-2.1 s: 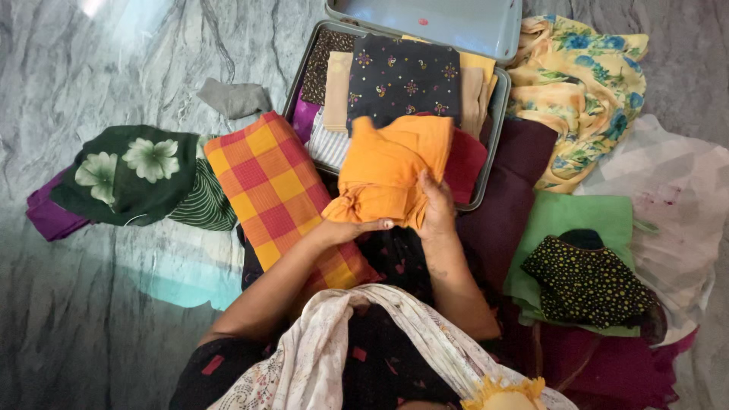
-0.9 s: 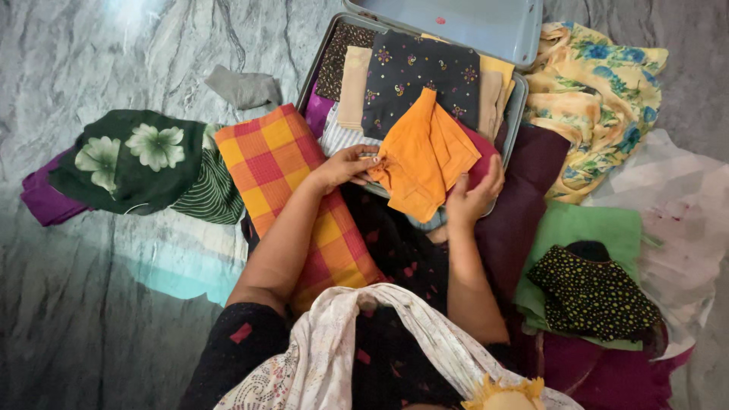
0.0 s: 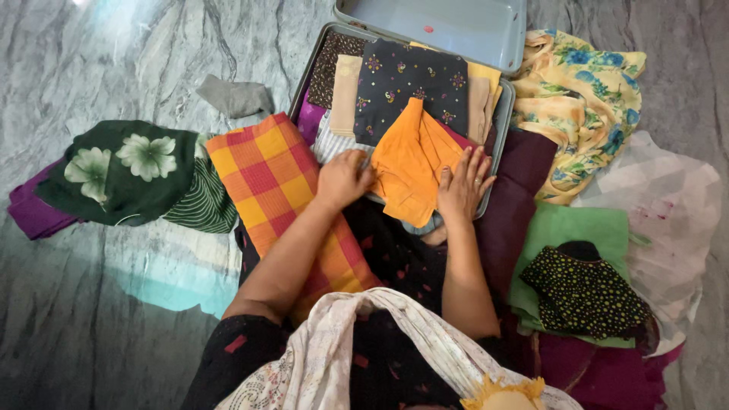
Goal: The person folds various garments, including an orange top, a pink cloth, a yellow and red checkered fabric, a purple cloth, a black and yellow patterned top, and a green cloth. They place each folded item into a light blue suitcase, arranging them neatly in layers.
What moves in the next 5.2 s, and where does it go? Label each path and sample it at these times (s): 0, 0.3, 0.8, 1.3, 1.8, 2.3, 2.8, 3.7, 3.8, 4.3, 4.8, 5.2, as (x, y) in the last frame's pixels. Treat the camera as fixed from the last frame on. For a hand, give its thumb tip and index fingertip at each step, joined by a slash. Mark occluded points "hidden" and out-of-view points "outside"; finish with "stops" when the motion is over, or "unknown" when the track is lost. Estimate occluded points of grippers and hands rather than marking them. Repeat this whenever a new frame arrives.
orange top: (416, 162) (423, 162) (417, 169) (415, 167) (419, 168) (416, 165) (419, 169) (407, 97) (409, 103) (401, 108) (402, 109) (408, 111)
pink cloth: (462, 146) (462, 146) (462, 146) (462, 146) (462, 146) (462, 146) (462, 146) (462, 146) (462, 146) (462, 146) (462, 146) (442, 181)
left hand: (370, 170)/(363, 157) (394, 197)/(394, 172) (399, 195)/(398, 167) (399, 194)/(401, 165) (402, 196)/(405, 166) (397, 157)/(378, 149) (419, 161)/(421, 153) (417, 140)/(415, 114) (410, 140)/(405, 109) (417, 146)/(400, 112) (421, 149)/(406, 111) (421, 148)/(406, 111)
right hand: (445, 166)/(470, 147) (386, 167)/(384, 148) (389, 158)/(389, 128) (411, 143)/(432, 111) (447, 159)/(480, 140) (464, 155)/(488, 145) (504, 158)/(509, 154) (427, 134)/(441, 118) (391, 127)/(401, 104) (388, 95)/(406, 70) (440, 132)/(462, 113) (461, 184)/(481, 180)

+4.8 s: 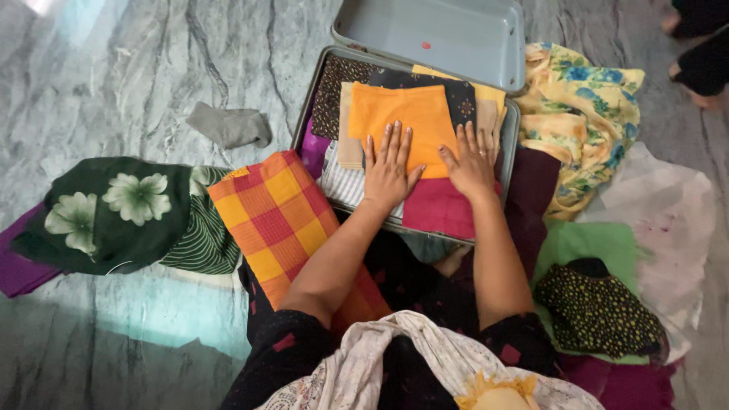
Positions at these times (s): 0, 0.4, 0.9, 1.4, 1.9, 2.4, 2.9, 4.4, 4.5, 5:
pink cloth: (447, 207) (452, 205) (551, 196) (542, 190) (471, 191) (469, 181) (463, 193) (482, 214) (474, 195) (467, 165)
left hand: (424, 167)/(407, 128) (424, 166)/(407, 128) (418, 166)/(402, 128) (413, 159)/(429, 154) (431, 201)/(427, 176) (446, 206)/(455, 178) (452, 210)/(453, 171) (427, 193)/(430, 186) (420, 180)/(416, 172) (413, 161)/(409, 152)
right hand: (442, 147)/(463, 125) (464, 198)/(483, 193) (555, 215)/(578, 196) (481, 217)/(488, 205) (481, 227)/(466, 214) (450, 197)/(456, 172) (450, 197)/(483, 172) (507, 185)/(508, 179) (504, 170)/(513, 163) (427, 192)/(441, 166)

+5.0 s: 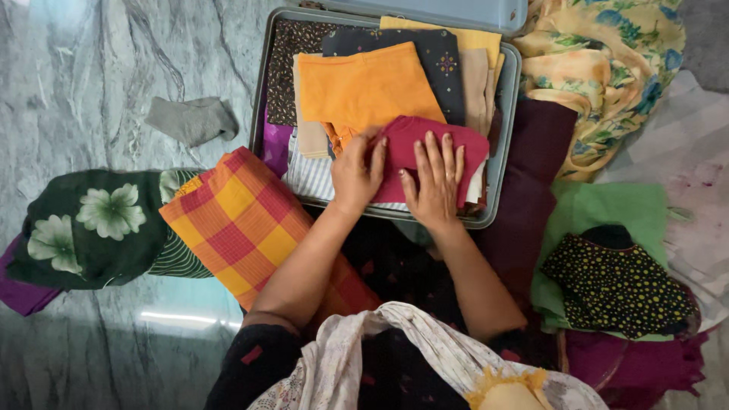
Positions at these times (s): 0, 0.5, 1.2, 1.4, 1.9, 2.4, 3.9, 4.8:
pink cloth: (428, 159) (419, 155) (394, 168) (396, 174) stops
left hand: (382, 141)/(376, 132) (405, 150)/(399, 116) (409, 153)/(390, 114) (392, 145)/(369, 101) (400, 152)/(363, 101) (401, 149)/(367, 102) (405, 152)/(374, 110) (404, 151)/(379, 110)
right hand: (404, 172)/(417, 143) (407, 159)/(413, 130) (443, 111)/(461, 83) (374, 122)/(380, 90) (366, 105)/(379, 66) (484, 124)/(509, 101) (376, 109)/(377, 74) (489, 126)/(512, 106)

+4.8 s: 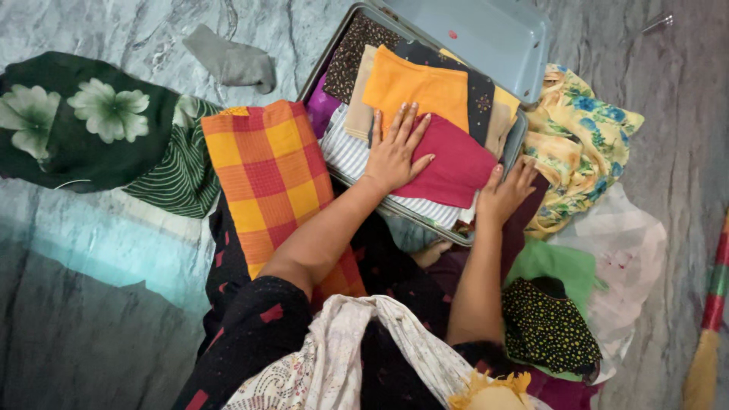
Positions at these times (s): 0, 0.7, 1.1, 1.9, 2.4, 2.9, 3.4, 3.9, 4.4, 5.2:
pink cloth: (447, 161) (470, 164) (488, 166) (453, 161) (494, 160) stops
yellow and red checkered fabric: (279, 198) (279, 198) (279, 198) (279, 198) (285, 197) (284, 193) (297, 197) (341, 215) (340, 224) (417, 154)
left hand: (433, 157)/(427, 114) (427, 154)/(418, 112) (448, 158)/(445, 116) (421, 190)/(442, 143) (259, 165)/(207, 132) (268, 194)/(230, 160) (305, 206)/(290, 165) (347, 238)/(332, 192) (335, 228)/(344, 175) (321, 107)/(343, 64)
right hand: (499, 165)/(520, 156) (455, 194)/(452, 187) (467, 189)/(478, 178) (470, 164)/(491, 159) (462, 170)/(485, 163) (363, 206)/(361, 195) (324, 258)/(323, 206) (317, 290)/(324, 252) (348, 236)/(340, 206) (477, 206)/(506, 172)

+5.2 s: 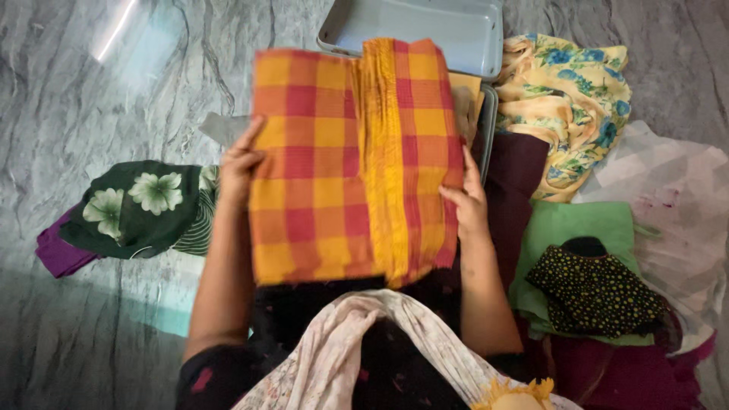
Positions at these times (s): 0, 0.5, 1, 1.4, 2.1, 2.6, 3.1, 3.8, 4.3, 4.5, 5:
yellow and red checkered fabric: (355, 164) (369, 160) (363, 149) (360, 146) (364, 153) (365, 155) (358, 152) (360, 155) (354, 153) (355, 154) (361, 161)
left hand: (260, 157)/(262, 120) (295, 175)/(292, 143) (402, 178)/(399, 142) (441, 173)/(442, 140) (429, 86)/(408, 60) (422, 90)/(404, 70) (428, 90)/(402, 67) (427, 89)/(400, 70) (408, 84)/(401, 58) (394, 95)/(385, 64) (370, 110)/(354, 80)
right hand: (445, 190)/(461, 150) (420, 188)/(444, 163) (426, 179)/(447, 158) (432, 178)/(441, 174) (431, 188)/(444, 193) (413, 101)/(415, 84) (393, 180)/(398, 144) (413, 162)/(412, 157) (400, 99)/(407, 79) (385, 107)/(394, 83) (353, 197)/(359, 165)

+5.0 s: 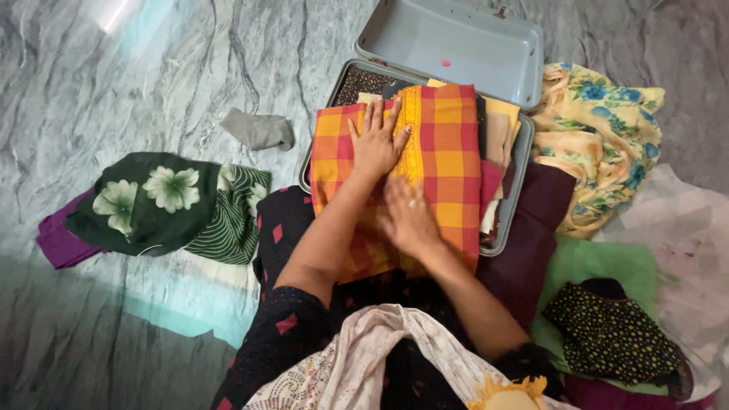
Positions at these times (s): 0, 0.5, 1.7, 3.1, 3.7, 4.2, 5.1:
yellow and red checkered fabric: (395, 182) (402, 180) (397, 182) (398, 182) (406, 182) (426, 175) (427, 173)
left hand: (409, 131)/(397, 99) (407, 185)/(393, 150) (387, 148)/(365, 113) (319, 235)/(292, 203) (337, 201)/(335, 201) (446, 240)/(451, 208) (448, 243)/(454, 209)
right hand: (381, 217)/(391, 185) (402, 235)/(403, 222) (426, 220)/(441, 196) (427, 220)/(442, 196) (424, 224)/(439, 200) (486, 205)/(464, 189) (406, 205)/(412, 175)

